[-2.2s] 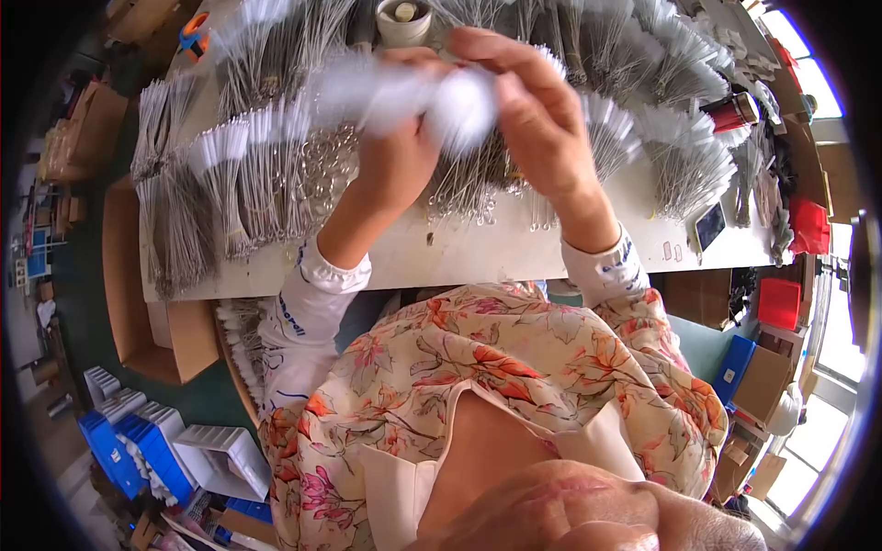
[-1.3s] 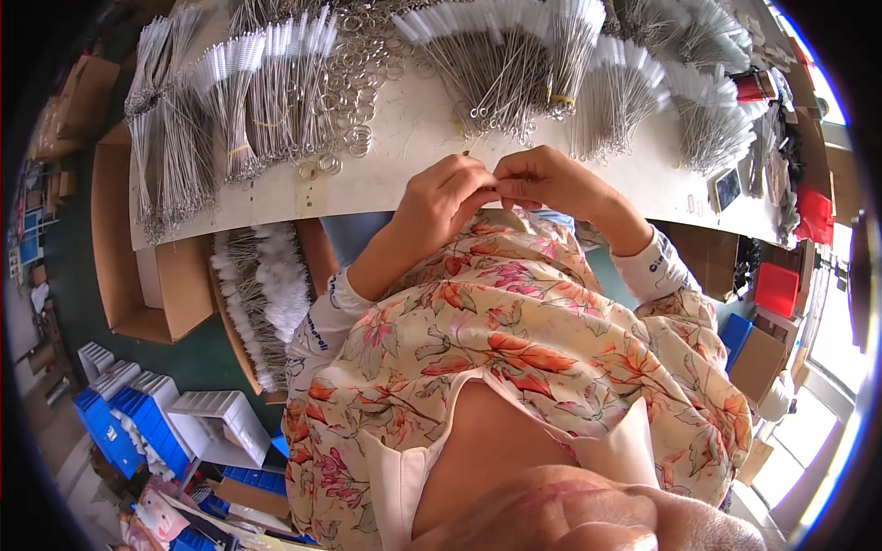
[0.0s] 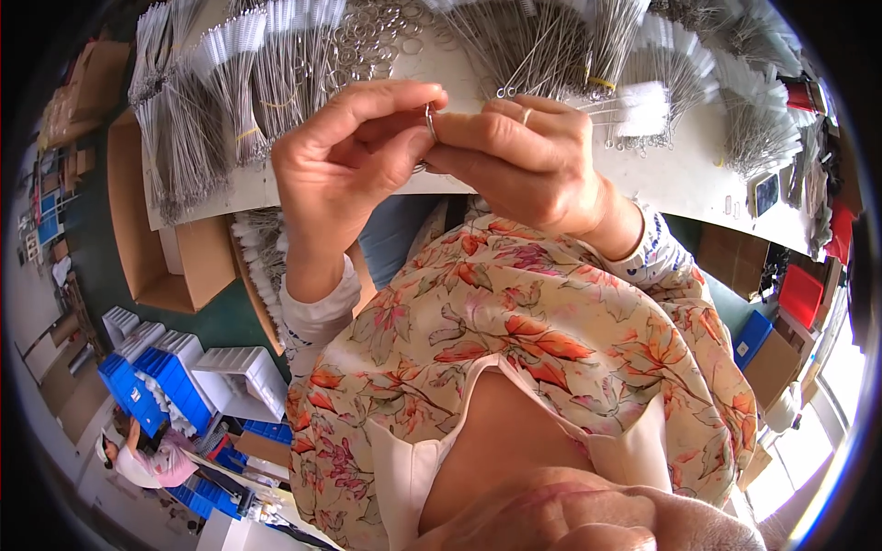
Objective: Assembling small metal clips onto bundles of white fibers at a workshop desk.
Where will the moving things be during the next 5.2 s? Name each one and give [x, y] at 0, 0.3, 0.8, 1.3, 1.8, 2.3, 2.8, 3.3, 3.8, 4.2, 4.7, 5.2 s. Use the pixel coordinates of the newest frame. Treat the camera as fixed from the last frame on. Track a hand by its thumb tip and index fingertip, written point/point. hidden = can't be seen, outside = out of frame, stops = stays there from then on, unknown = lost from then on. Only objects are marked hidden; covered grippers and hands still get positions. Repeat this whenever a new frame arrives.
bunch of white wire brushes: [606, 112] [424, 103] [527, 137] [499, 166] [499, 166] [499, 166] [499, 166] [499, 166] [499, 166] [499, 166] [468, 156] [443, 149]
bunch of white wire brushes: hidden hidden hidden hidden hidden hidden [120, 87] [190, 97] [440, 187] [477, 80] [582, 203] [595, 172]
metal key ring: [430, 123] [417, 104] [394, 137] [393, 138] [393, 138] [393, 138] [393, 138] hidden hidden hidden hidden [400, 136]
left hand: [426, 133]/[423, 90] [409, 120]/[405, 74] [327, 36]/[312, 35] [318, 52]/[309, 57] [205, 113]/[194, 120] [182, 118]/[181, 126] [146, 104]/[148, 89] [322, 29]/[352, 12] [481, 66]/[476, 55] [500, 134]/outside [514, 189]/[505, 159] [393, 134]/[383, 132]
right hand: [468, 165]/[452, 153] [442, 107]/[427, 108] [416, 144]/[416, 141] [461, 21]/[467, 9] [707, 38]/[695, 34] [685, 50]/[683, 50] [747, 93]/[749, 98] [767, 38]/[752, 28] [550, 9]/outside [495, 67]/[471, 80] [515, 170]/[515, 190] [482, 168]/[479, 163]

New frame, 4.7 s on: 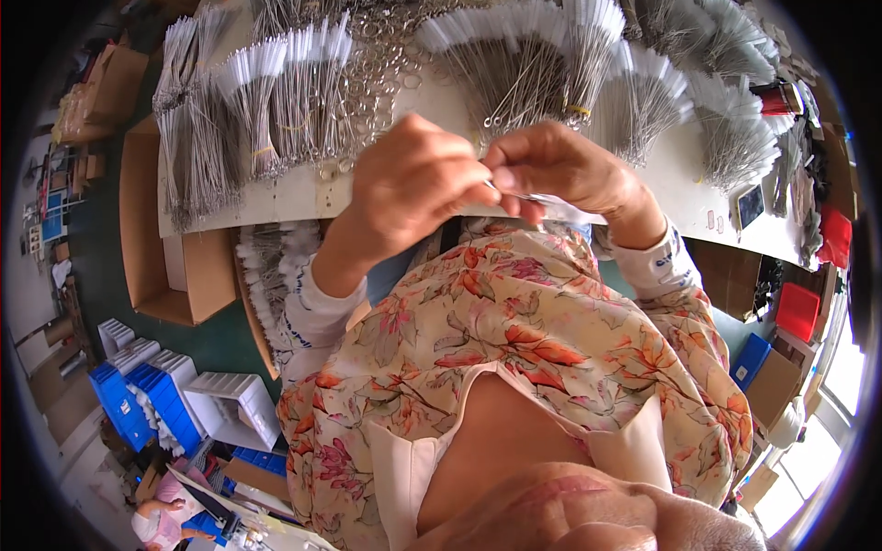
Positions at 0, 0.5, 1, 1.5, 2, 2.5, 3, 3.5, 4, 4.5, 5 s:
bunch of white wire brushes: [457, 184] [434, 178] [410, 152] [443, 131] [439, 146] [409, 138] [378, 161] [312, 216] [293, 234] hidden hidden
bunch of white wire brushes: [554, 207] [571, 189] [432, 167] [455, 116] [450, 151] hidden hidden hidden hidden hidden hidden
metal key ring: hidden [395, 161] [407, 140] [443, 122] [436, 94] [421, 115] [358, 127] [268, 252] hidden hidden hidden
left hand: [493, 197]/[484, 168] [389, 160]/[380, 158] [394, 141]/[413, 128] [427, 126]/[429, 87] [404, 94]/[423, 48] [401, 104]/[399, 89] [320, 114]/[352, 111] [261, 245]/[274, 244] [292, 242]/[292, 239] [179, 269]/[180, 266] outside/[242, 2]
right hand: [494, 181]/[495, 201] [468, 189]/[466, 185] [441, 167]/[433, 174] [473, 123]/[451, 113] [456, 126]/[452, 114] [448, 120]/[436, 112] [398, 152]/[392, 140] [418, 157]/[411, 151] [431, 166]/[428, 161] [477, 107]/[472, 101] outside

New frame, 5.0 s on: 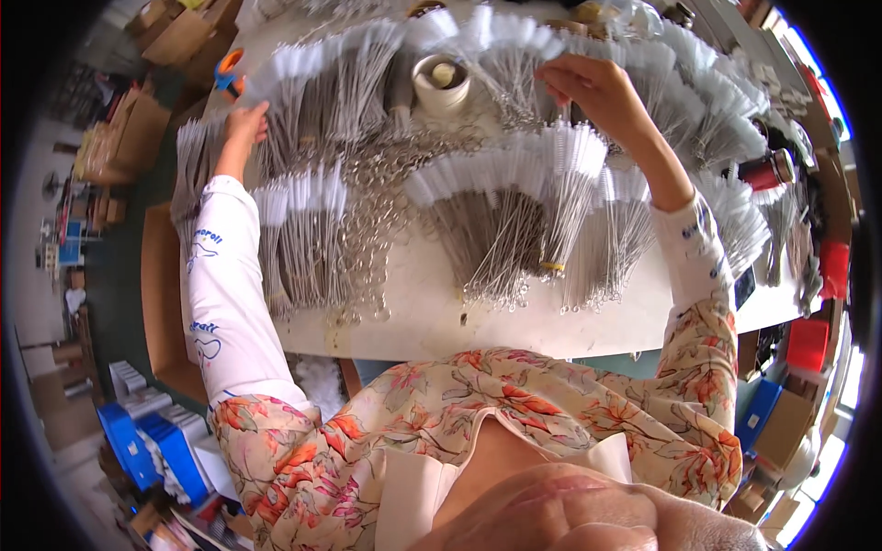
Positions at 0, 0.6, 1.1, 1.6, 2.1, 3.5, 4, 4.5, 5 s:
bunch of white wire brushes: hidden hidden hidden outside [304, 137] [297, 212] [316, 185] [428, 269] [667, 267]
left hand: [267, 104]/[263, 110] [291, 28]/[289, 32] [332, 80]/[324, 86] [283, 21]/[290, 12] [303, 187]/[323, 186] [294, 248]/[315, 243] [335, 239]/[356, 236] [483, 244]/[478, 228] [493, 347]/[498, 330]
right hand: [553, 77]/[545, 73] [522, 17]/[531, 19] [593, 47]/[587, 52] [609, 40]/[617, 37] [599, 57]/[610, 58] [667, 62]/[663, 66] [663, 50]/[649, 55] [541, 232]/[524, 208] [583, 308]/[589, 311]

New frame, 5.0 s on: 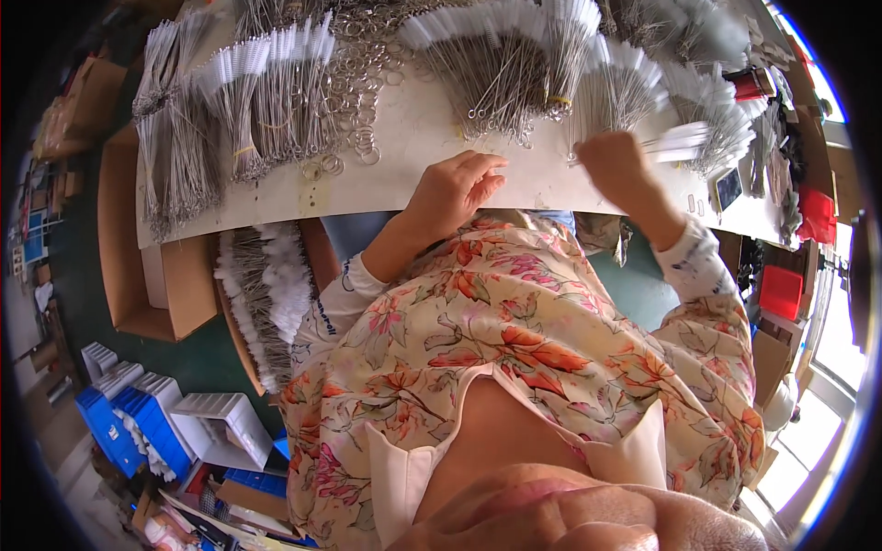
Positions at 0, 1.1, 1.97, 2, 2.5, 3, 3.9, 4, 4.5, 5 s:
bunch of white wire brushes: [656, 146] [432, 121] [587, 106] [586, 104] [419, 104] [400, 119] [488, 165] stops
metal key ring: [369, 154] [427, 101] [415, 141] [415, 140] [407, 119] [398, 104] [382, 153] stops
left hand: [498, 188]/[504, 166] [427, 88]/[422, 87] [415, 134]/[426, 105] [414, 135]/[425, 105] [410, 119]/[393, 72] [389, 105]/[381, 56] [309, 69]/[301, 73] [308, 70]/[299, 73] [209, 124]/[194, 138] [183, 135]/[177, 139]
right hand: [585, 158]/[591, 162] [454, 105]/[441, 114] [452, 152]/[440, 139] [451, 149]/[439, 138] [442, 82]/[422, 95] [419, 115]/[416, 116] [470, 48]/[475, 40] [474, 45]/[478, 39] [485, 19]/[490, 23] [604, 76]/[608, 77]

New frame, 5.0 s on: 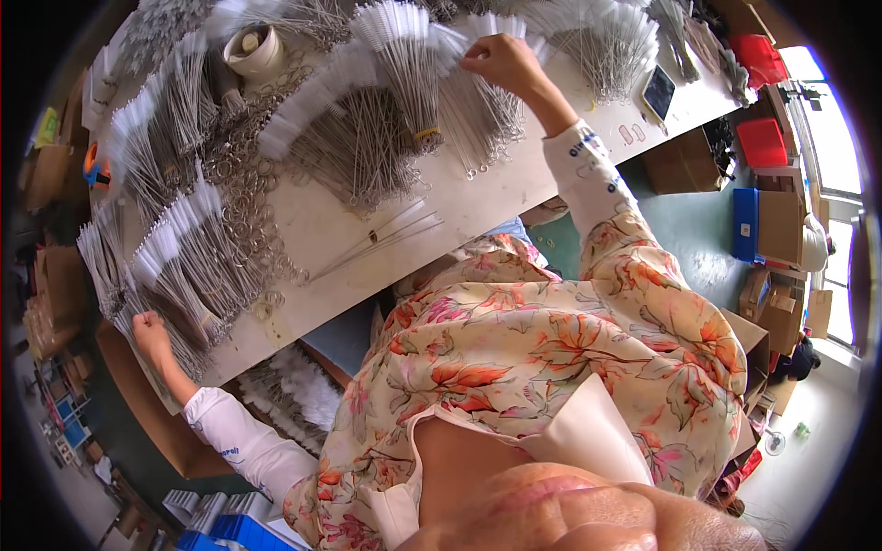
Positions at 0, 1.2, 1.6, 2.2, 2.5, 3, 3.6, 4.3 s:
bunch of white wire brushes: [383, 237] [383, 237] [383, 237] [383, 237] [382, 235] [380, 231] [307, 261] [299, 245]
bunch of white wire brushes: hidden [241, 113] [347, 273] [335, 232] [417, 271] [500, 203] [384, 269] [294, 274]
metal key ring: [300, 278] hidden hidden hidden hidden [304, 275] [282, 277] [240, 254]
left hand: [151, 312]/[148, 316] [306, 165]/[312, 141] [347, 186]/[338, 173] [348, 273]/[309, 194] [391, 289]/[376, 273] [306, 272]/[301, 277] [282, 279]/[286, 265] [237, 265]/[223, 225]
right hand: [466, 62]/[473, 58] [446, 7]/[406, 13] [354, 121]/[327, 147] [341, 233]/[343, 238] [385, 267]/[398, 275] [423, 236]/[417, 232] [335, 273]/[337, 280] [275, 253]/[275, 245]

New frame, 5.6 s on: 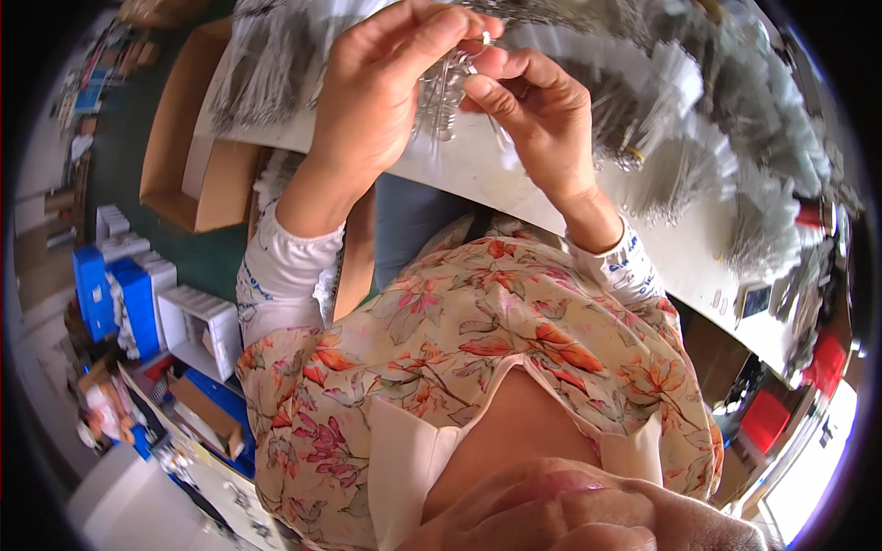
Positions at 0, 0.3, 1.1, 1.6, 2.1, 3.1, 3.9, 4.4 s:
bunch of white wire brushes: [462, 96] [257, 184] [320, 173] hidden hidden hidden hidden hidden
bunch of white wire brushes: hidden hidden hidden hidden hidden outside outside [612, 17]
metal key ring: [485, 39] [269, 102] hidden hidden hidden hidden hidden hidden
left hand: [446, 14]/[473, 22] [243, 88]/[270, 97] [351, 202]/[348, 185] outside outside outside outside [627, 35]/[658, 27]
right hand: [472, 94]/[471, 82] [478, 132]/[470, 117] [491, 149]/[488, 140] [667, 82]/[663, 70] outside [712, 54]/[715, 58] [800, 82]/[794, 79] [718, 78]/[700, 23]

